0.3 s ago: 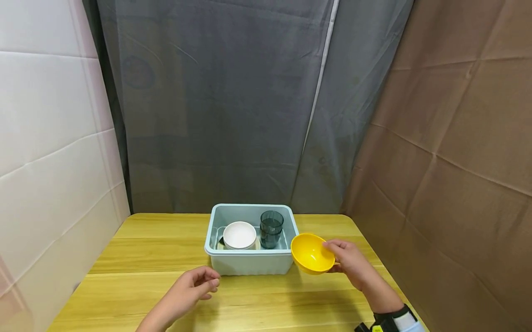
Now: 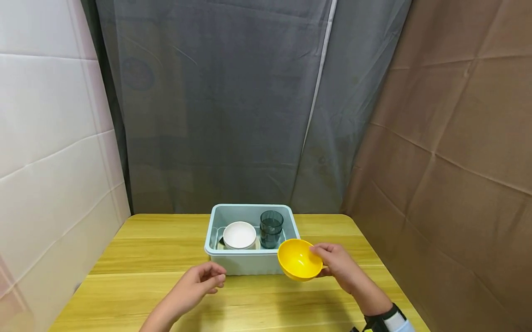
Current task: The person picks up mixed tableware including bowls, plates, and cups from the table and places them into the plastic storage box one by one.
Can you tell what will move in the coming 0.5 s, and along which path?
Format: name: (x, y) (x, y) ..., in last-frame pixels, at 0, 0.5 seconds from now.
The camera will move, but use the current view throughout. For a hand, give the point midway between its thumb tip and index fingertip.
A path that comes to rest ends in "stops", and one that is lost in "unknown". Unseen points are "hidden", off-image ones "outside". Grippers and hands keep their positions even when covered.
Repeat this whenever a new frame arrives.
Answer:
yellow plastic bowl: (300, 259) (279, 267)
right hand: (313, 251) (293, 259)

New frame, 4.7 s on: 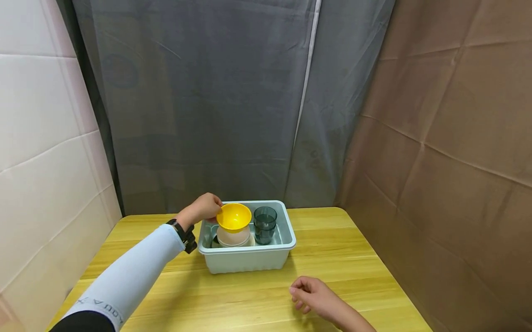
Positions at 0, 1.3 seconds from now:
yellow plastic bowl: (234, 218) (232, 230)

